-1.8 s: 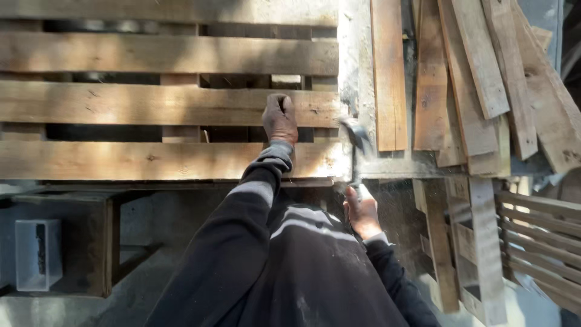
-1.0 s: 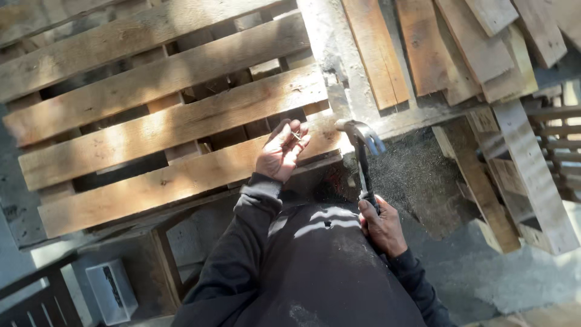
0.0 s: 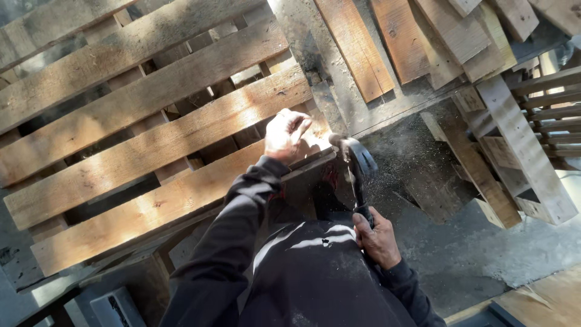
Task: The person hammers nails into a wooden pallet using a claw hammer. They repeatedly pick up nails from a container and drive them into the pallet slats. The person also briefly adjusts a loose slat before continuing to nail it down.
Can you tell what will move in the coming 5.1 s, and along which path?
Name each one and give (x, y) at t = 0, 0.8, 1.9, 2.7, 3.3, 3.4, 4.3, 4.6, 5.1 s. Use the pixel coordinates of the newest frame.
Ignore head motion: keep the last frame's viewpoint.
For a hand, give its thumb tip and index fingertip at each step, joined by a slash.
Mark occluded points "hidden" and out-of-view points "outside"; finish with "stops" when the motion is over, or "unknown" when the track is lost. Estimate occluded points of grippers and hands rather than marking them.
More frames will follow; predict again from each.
claw hammer: (358, 184) (375, 157) hidden (351, 150) (360, 159) (362, 157) (443, 189) (394, 132) (364, 141)
left hand: (308, 125)/(306, 121) (308, 118)/(308, 103) (260, 111)/(256, 100) (276, 133)/(270, 125) (308, 136)/(310, 127) (310, 134)/(311, 126) (274, 115)/(245, 98) (277, 118)/(250, 102) (275, 118)/(251, 101)
right hand: (356, 214)/(356, 218) (375, 203)/(370, 205) (510, 193)/(472, 187) (357, 179)/(358, 183) (366, 189)/(369, 196) (368, 193)/(368, 196) (515, 188)/(472, 182) (412, 173)/(400, 180) (387, 179)/(382, 192)

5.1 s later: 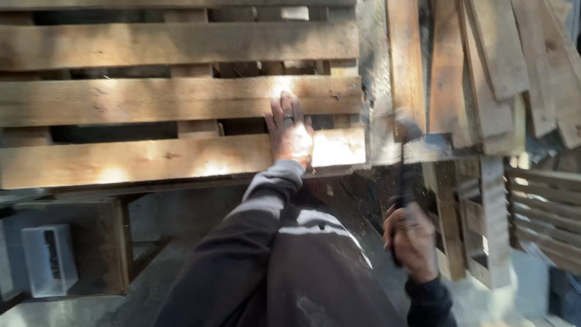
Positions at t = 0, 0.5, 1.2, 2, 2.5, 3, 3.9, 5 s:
claw hammer: (402, 177) (374, 185) (297, 153) (141, 63) (174, 90) stops
left hand: (311, 121)/(294, 97) (314, 122)/(298, 100) (201, 139)/(186, 121) (173, 144)/(151, 128) (111, 211)/(98, 196) (45, 268)/(42, 264) (37, 266)/(44, 262) (36, 274)/(37, 267)
right hand: (401, 215)/(389, 224) (364, 213)/(360, 223) (293, 184)/(294, 190) (177, 109)/(166, 83) (105, 217)/(94, 216) (17, 271)/(9, 271) (42, 262)/(31, 259) (32, 251)/(27, 246)

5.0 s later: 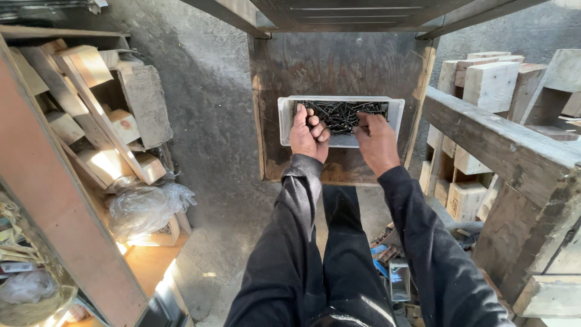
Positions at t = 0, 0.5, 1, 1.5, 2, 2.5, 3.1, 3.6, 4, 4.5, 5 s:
handful of dark nails: (316, 125) (319, 131) (328, 125) (325, 132) (332, 128) (340, 134) (374, 233) outside outside outside outside
left hand: (296, 96)/(309, 102) (302, 100)/(322, 111) (305, 97)/(330, 106) (306, 93)/(320, 106) (314, 100)/(334, 103) (321, 98)/(335, 108) (397, 184)/(405, 189) outside outside outside outside
right hand: (347, 120)/(352, 104) (353, 110)/(354, 107) (350, 114)/(347, 110) (337, 141)/(336, 137) (338, 137)/(340, 135) (345, 139)/(347, 133) (391, 273)/(397, 262) outside outside outside outside

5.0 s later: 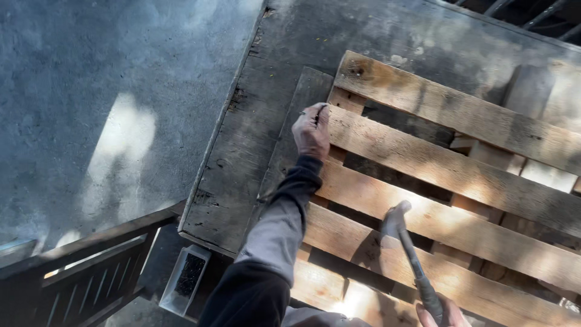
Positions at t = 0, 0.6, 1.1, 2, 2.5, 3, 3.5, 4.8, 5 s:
claw hammer: (415, 263) (383, 168) (385, 171) (377, 192) (495, 192) (537, 180) (527, 168) (373, 185) (371, 186)
handful of dark nails: (318, 118) hidden hidden hidden hidden hidden hidden (302, 171) (305, 176)
left hand: (326, 107)/(324, 103) (334, 115)/(332, 108) (323, 119)/(322, 114) (315, 145)/(310, 134) (320, 131)/(313, 124) (320, 131)/(302, 126) (295, 123)/(300, 131) (297, 154)/(307, 147) (304, 155)/(311, 149)
right hand: (412, 306)/(421, 295) (379, 215)/(381, 208) (375, 215)/(376, 212) (375, 227)/(376, 226) (458, 211)/(435, 179) (522, 193)/(465, 158) (451, 144)/(427, 143) (371, 213)/(370, 226) (368, 215)/(369, 228)

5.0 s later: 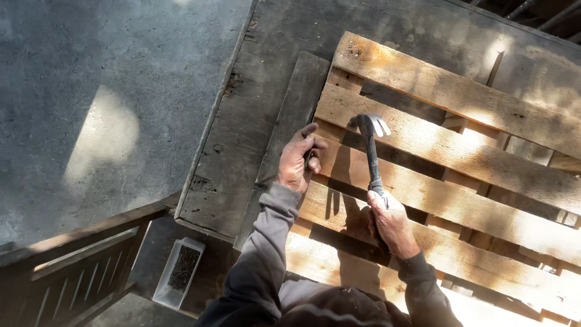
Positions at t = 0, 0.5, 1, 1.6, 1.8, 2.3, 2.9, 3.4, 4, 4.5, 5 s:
claw hammer: (373, 165) (379, 163) (383, 173) (366, 158) (398, 149) (392, 145) (385, 140) (360, 206) (357, 209) (343, 225) (363, 211)
handful of dark nails: (309, 158) (290, 140) hidden hidden hidden hidden hidden (290, 137) (294, 160) (292, 161) hidden
left hand: (308, 137)/(314, 131) (287, 124)/(293, 129) (309, 111)/(314, 112) (331, 112)/(331, 106) (318, 104)/(315, 95) (288, 100)/(289, 109) (275, 101)/(285, 107) (286, 124)/(288, 116) (290, 142)/(288, 146) (299, 152)/(297, 147) (304, 140)/(303, 135)
right hand: (371, 194)/(371, 207) (376, 192)/(372, 207) (377, 204)/(374, 212) (365, 188)/(366, 195) (381, 188)/(376, 187) (540, 225)/(507, 197) (379, 174)/(379, 170) (362, 231)/(363, 241) (356, 237)/(355, 245) (342, 258)/(344, 254) (362, 245)/(363, 251)

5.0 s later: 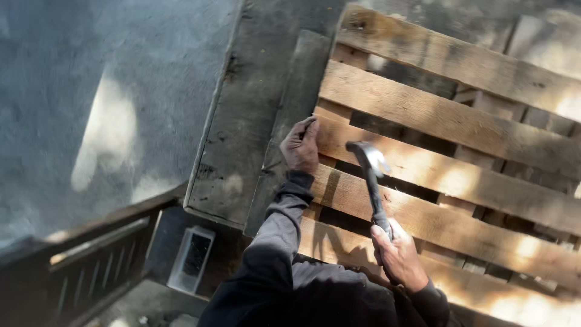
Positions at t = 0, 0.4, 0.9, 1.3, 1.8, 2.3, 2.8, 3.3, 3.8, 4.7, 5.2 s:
claw hammer: (375, 195) (373, 176) (372, 168) (385, 151) (429, 104) (419, 81) (443, 100) (379, 128) (421, 186) (370, 189) (386, 191)
handful of dark nails: hidden hidden hidden hidden hidden hidden hidden hidden (282, 131) (290, 153) (288, 145)
left hand: (311, 124)/(310, 118) (319, 121)/(316, 116) (309, 120)/(309, 114) (312, 130)/(308, 127) (309, 126)/(310, 123) (306, 126)/(309, 122) (287, 132)/(278, 125) (287, 127)/(286, 130) (270, 123)/(277, 112) (285, 137)/(292, 135) (304, 133)/(301, 130)
right hand: (375, 229)/(376, 235) (378, 210)/(378, 217) (374, 203)/(375, 207) (394, 185)/(393, 191) (447, 155)/(430, 153) (427, 131)/(424, 133) (450, 154)/(432, 149) (388, 168)/(386, 172) (398, 220)/(390, 211) (374, 222)/(374, 229) (384, 222)/(381, 225)

